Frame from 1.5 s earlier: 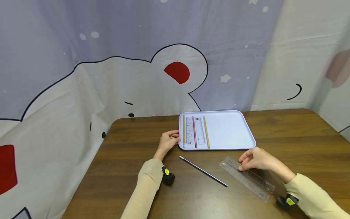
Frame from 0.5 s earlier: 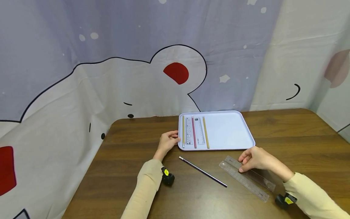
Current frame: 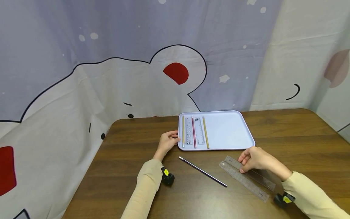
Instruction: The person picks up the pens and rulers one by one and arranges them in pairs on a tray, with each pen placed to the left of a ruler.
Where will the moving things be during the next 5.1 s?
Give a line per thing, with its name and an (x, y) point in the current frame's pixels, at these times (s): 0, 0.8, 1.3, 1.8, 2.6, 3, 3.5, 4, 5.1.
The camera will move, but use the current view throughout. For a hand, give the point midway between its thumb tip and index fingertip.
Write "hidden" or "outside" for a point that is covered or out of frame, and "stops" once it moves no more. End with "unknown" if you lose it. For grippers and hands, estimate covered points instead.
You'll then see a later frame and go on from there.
clear plastic ruler: (250, 173) (250, 171) (250, 171) (247, 167) (244, 161) (240, 158) (235, 155) (232, 151) (223, 140)
right hand: (237, 167) (237, 164) (236, 162) (235, 158) (232, 150) (229, 147) (226, 144) (224, 140) (218, 130)

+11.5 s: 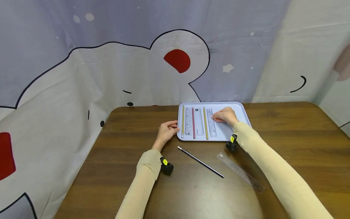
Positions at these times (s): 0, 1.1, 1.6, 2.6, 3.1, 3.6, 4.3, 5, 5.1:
right hand: (211, 116) (210, 117) (209, 120) (204, 129) (201, 135) (198, 140) (194, 149) (193, 155) (193, 156)

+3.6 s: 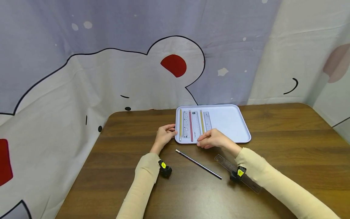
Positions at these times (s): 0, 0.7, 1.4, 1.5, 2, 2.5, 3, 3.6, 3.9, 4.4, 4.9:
right hand: (196, 142) (192, 151) (191, 157) (190, 158) (190, 159) (190, 160) (190, 160) (190, 160) (190, 160) (190, 160) (190, 157)

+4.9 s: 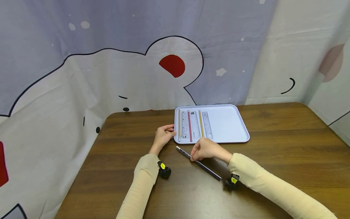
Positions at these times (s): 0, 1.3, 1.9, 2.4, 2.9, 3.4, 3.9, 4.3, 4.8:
black pencil with white eraser: (199, 162) (203, 150) (204, 145) (206, 141) (208, 137) (209, 133) (210, 130) (211, 129) (212, 127)
right hand: (190, 157) (195, 146) (197, 140) (199, 136) (200, 131) (202, 128) (204, 126) (205, 124) (206, 121)

